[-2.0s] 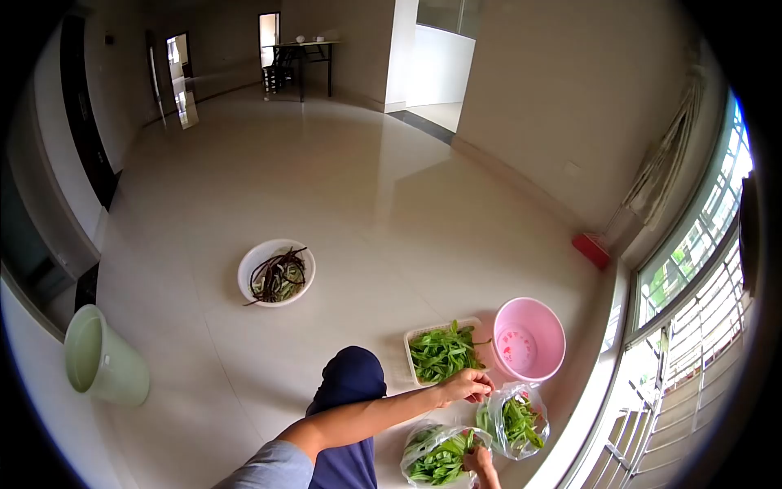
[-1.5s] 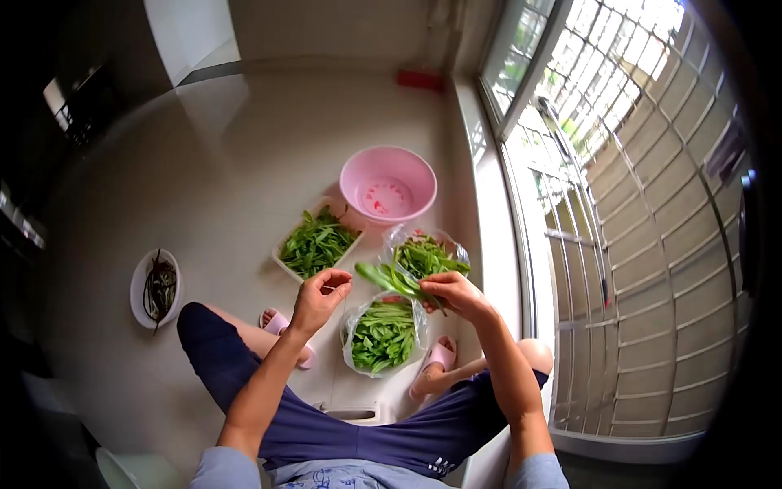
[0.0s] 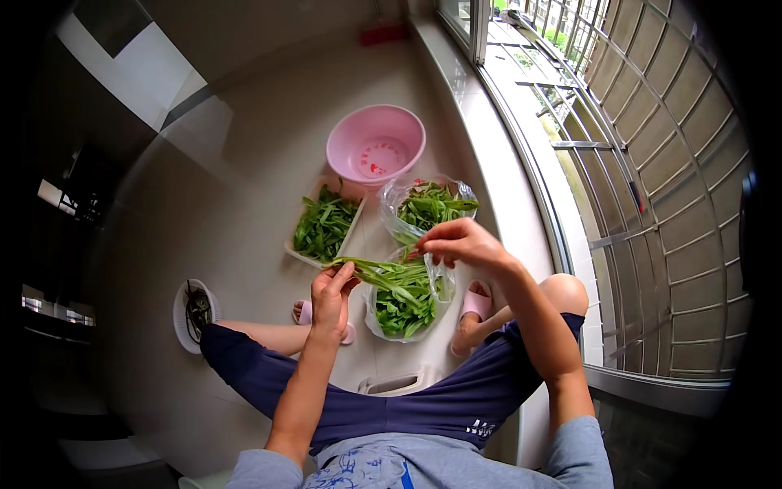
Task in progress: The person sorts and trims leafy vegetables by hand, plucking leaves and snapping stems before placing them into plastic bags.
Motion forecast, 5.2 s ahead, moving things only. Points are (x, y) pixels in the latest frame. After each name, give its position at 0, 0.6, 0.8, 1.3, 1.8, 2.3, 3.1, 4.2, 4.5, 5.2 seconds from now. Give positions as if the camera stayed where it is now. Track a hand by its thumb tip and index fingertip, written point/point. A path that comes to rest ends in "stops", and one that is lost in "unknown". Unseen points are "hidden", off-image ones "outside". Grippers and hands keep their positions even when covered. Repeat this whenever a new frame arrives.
leafy green stalk: (379, 273) (378, 291) (372, 299) (375, 305) (385, 306) (388, 301) (372, 291) (391, 291) (389, 290) (371, 275)
left hand: (348, 265)/(352, 262) (361, 274)/(364, 270) (358, 274)/(359, 269) (360, 274)/(364, 269) (375, 275)/(375, 266) (373, 278)/(374, 279) (350, 268)/(348, 268) (374, 265)/(369, 265) (368, 263)/(362, 263) (354, 262)/(347, 266)
right hand: (428, 247)/(422, 248) (413, 258)/(407, 263) (411, 265)/(406, 271) (406, 283)/(402, 285) (389, 288)/(391, 296) (393, 287)/(395, 295) (409, 250)/(408, 253) (388, 279)/(391, 286) (386, 283)/(389, 287) (401, 251)/(399, 256)

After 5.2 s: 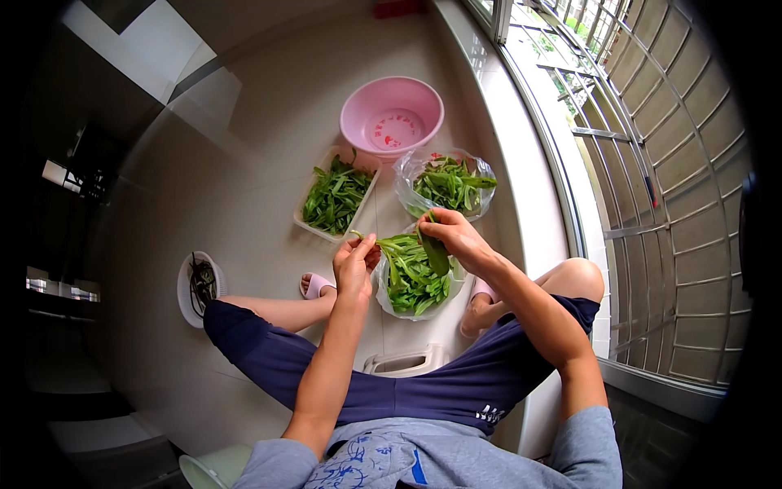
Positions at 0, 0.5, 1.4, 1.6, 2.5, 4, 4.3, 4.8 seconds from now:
leafy green stalk: (389, 249) (401, 238) (417, 213) hidden hidden hidden hidden hidden
bunch of plucked green leaves: (434, 248) (458, 235) (497, 214) (540, 181) (373, 223) hidden hidden hidden
left hand: (370, 235)/(364, 239) (384, 233)/(380, 235) (400, 209)/(399, 210) (423, 175)/(421, 178) (270, 168)/(271, 160) (383, 201)/(382, 189) (369, 201)/(368, 187) (350, 205)/(347, 191)
right hand: (423, 225)/(420, 230) (406, 248)/(405, 257) (498, 179)/(493, 185) (553, 151)/(543, 154) (364, 201)/(360, 203) (504, 156)/(499, 155) (464, 165)/(455, 168) (463, 214)/(464, 216)

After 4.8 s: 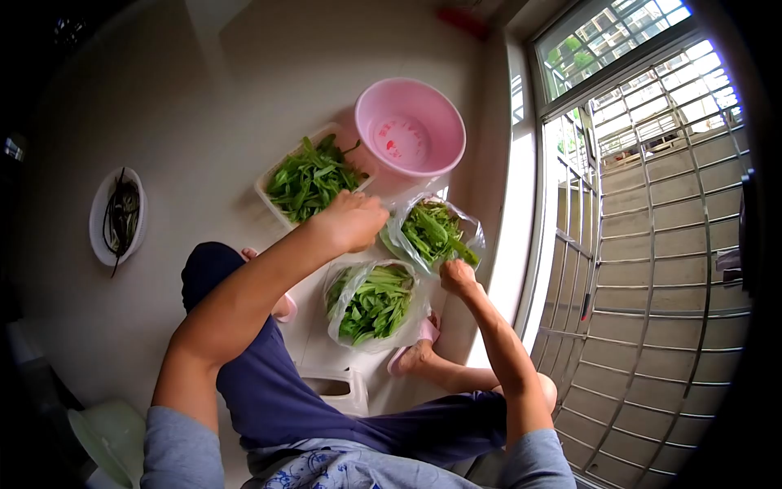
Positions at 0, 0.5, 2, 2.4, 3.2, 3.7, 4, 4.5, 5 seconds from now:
leafy green stalk: hidden hidden (388, 297) (385, 309) (416, 299) (403, 310) (402, 301) (409, 263) (403, 243)
left hand: (368, 240)/(369, 220) (342, 242)/(343, 224) (353, 258)/(352, 241) (416, 319)/(421, 301) (420, 282)/(421, 284) (418, 274)/(413, 273) (411, 257)/(407, 259) (398, 218)/(396, 222) (391, 208)/(389, 213)
right hand: (446, 274)/(444, 275) (399, 299)/(399, 285) (407, 300)/(404, 288) (442, 307)/(434, 294) (439, 270)/(432, 266) (418, 283)/(419, 288) (429, 277)/(423, 282) (435, 290)/(431, 302) (440, 265)/(442, 274)

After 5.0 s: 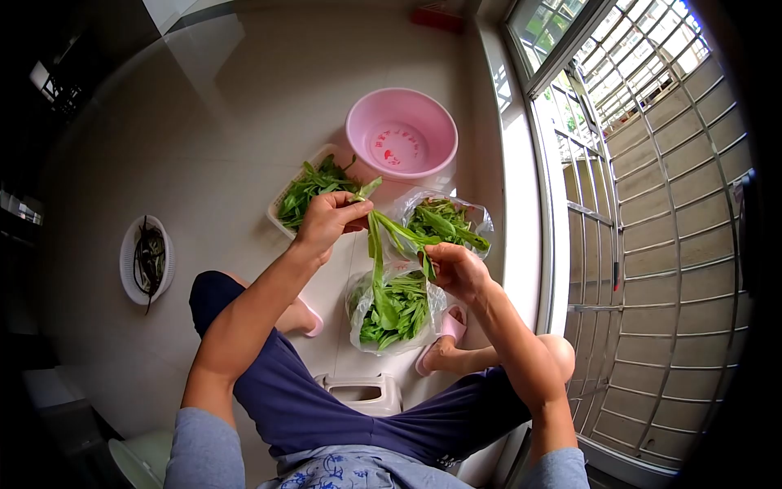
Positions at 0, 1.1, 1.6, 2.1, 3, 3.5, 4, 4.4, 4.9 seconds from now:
leafy green stalk: (386, 233) (382, 202) (385, 205) (383, 206) (367, 187) (401, 209) (402, 203) (401, 216) (414, 245)
left hand: (368, 203)/(369, 208) (360, 177)/(361, 180) (369, 179)/(370, 181) (369, 183)/(368, 184) (348, 166)/(348, 171) (396, 196)/(394, 199) (390, 190)/(390, 192) (375, 192)/(377, 191) (403, 220)/(407, 217)
right hand: (428, 249)/(431, 257) (450, 225)/(446, 222) (400, 251)/(399, 257) (393, 253)/(395, 257) (467, 211)/(463, 209) (399, 221)/(409, 217) (412, 215)/(414, 215) (471, 190)/(464, 194) (420, 240)/(419, 247)

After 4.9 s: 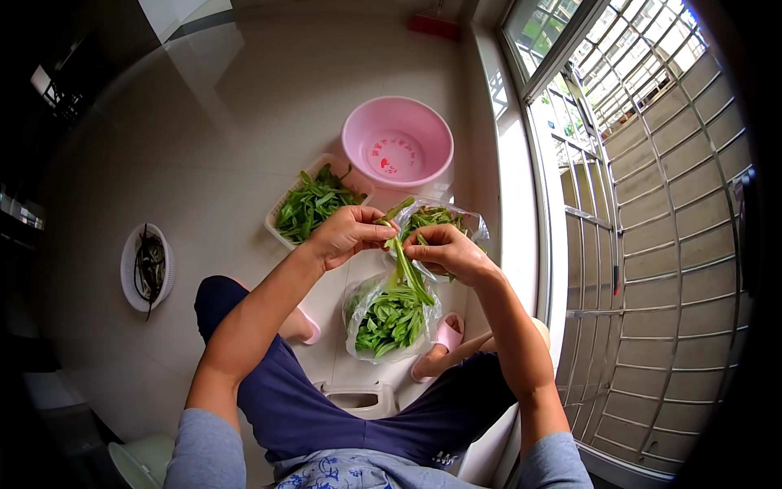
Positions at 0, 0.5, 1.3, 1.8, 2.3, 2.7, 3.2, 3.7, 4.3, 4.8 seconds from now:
leafy green stalk: (402, 256) (406, 250) (399, 244) (399, 251) (413, 236) (457, 233) hidden hidden hidden hidden
bunch of plucked green leaves: hidden hidden hidden hidden (460, 241) (517, 242) (467, 243) (355, 220) hidden hidden
left hand: (391, 230)/(395, 227) (386, 224)/(394, 224) (382, 222)/(383, 220) (392, 236)/(393, 232) (401, 226)/(404, 222) (438, 218)/(440, 211) (388, 179)/(384, 174) (245, 173)/(249, 168) (270, 176)/(269, 169) (383, 244)/(380, 236)
right hand: (409, 250)/(408, 257) (409, 236)/(400, 238) (425, 226)/(426, 226) (407, 257)/(409, 255) (452, 217)/(446, 223) (518, 215)/(512, 219) (483, 209)/(459, 215) (372, 185)/(346, 206) (405, 283)/(402, 276) (406, 315)/(410, 302)

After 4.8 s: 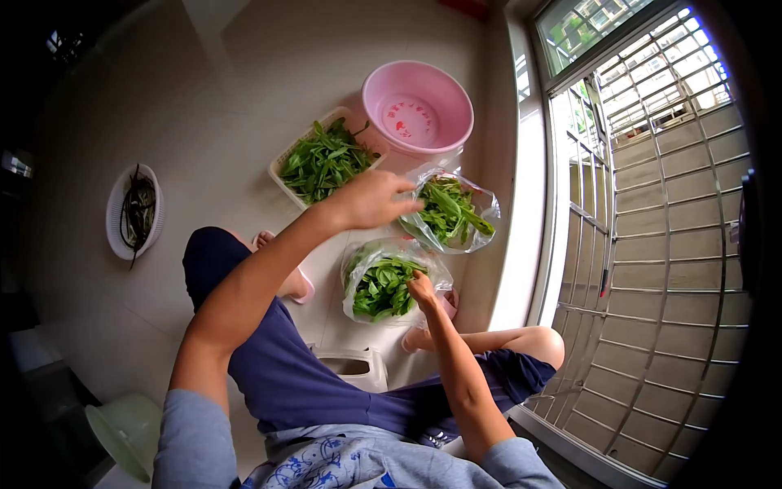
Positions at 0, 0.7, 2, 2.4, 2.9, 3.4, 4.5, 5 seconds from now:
leafy green stalk: hidden hidden hidden hidden (412, 270) (424, 287) (444, 297) (444, 295)
left hand: (423, 205)/(416, 197) (355, 235)/(353, 216) (364, 238)/(361, 235) (364, 239)/(361, 233) (389, 261)/(390, 243) (436, 286)/(441, 276) (450, 242)/(449, 253) (447, 244)/(442, 252)
right hand: (407, 283)/(412, 270) (407, 265)/(407, 262) (409, 262)/(407, 252) (410, 263)/(412, 252) (431, 276)/(432, 271) (461, 270)/(455, 259) (461, 253)/(463, 261) (455, 252)/(450, 256)

